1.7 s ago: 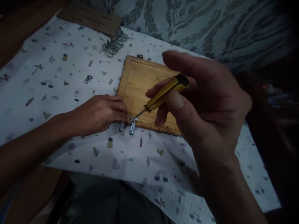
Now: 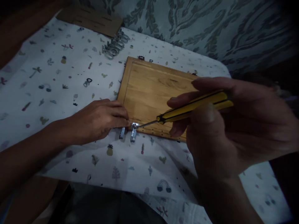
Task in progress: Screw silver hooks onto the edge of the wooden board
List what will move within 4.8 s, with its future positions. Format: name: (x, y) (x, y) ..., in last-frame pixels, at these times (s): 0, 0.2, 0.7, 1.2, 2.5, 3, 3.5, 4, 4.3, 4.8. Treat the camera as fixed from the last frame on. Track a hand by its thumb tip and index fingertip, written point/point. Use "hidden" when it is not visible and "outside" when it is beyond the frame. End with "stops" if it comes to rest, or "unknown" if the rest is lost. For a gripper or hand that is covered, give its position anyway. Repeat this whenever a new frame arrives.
yellow and black screwdriver: (183, 112) (182, 113) (177, 114) (175, 116) (181, 113) (174, 114) (166, 117) (164, 120) (160, 117) (162, 116)
right hand: (185, 106)/(196, 79) (182, 108)/(191, 84) (185, 115)/(203, 86) (165, 122)/(181, 89) (187, 110)/(195, 89) (177, 112)/(185, 92) unknown

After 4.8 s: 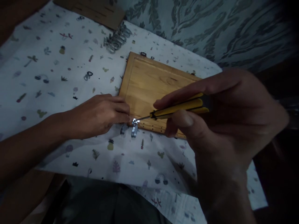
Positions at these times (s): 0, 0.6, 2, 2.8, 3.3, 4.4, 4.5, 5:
yellow and black screwdriver: (173, 110) (177, 107) (165, 105) (149, 150) (128, 148) (131, 146) stops
left hand: (112, 114)/(133, 122) (115, 115)/(134, 122) (123, 116)/(136, 121) stops

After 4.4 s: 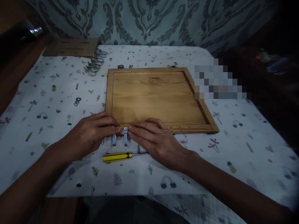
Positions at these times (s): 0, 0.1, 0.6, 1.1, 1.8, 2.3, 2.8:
yellow and black screwdriver: (125, 156) (125, 156) (125, 156) (125, 156) hidden hidden (114, 121)
left hand: (111, 131)/(124, 131) (111, 131)/(124, 131) (111, 130)/(123, 131) (108, 158)/(111, 151) unknown

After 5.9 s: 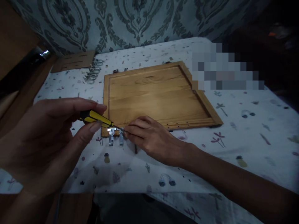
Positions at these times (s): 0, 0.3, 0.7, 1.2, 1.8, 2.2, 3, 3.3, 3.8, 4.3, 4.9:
yellow and black screwdriver: (103, 120) (103, 121) (104, 123) (105, 125) (104, 125) (103, 120) (103, 122) (105, 121) (107, 120) (106, 118) (105, 115)

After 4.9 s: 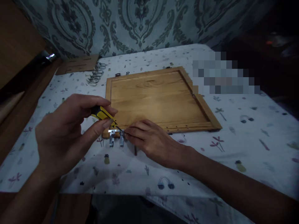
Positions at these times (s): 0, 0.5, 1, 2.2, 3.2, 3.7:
yellow and black screwdriver: (108, 116) (107, 116) (105, 116) (95, 115) (105, 120) (110, 122)
left hand: (109, 118)/(111, 102) (108, 117)/(109, 100) (113, 119)/(114, 100) (95, 106)/(94, 89) (108, 118)/(110, 105) (112, 123)/(115, 103)

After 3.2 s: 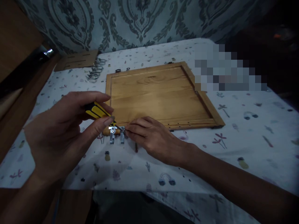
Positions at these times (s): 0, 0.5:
left hand: (109, 113)/(110, 99) (113, 118)/(115, 98)

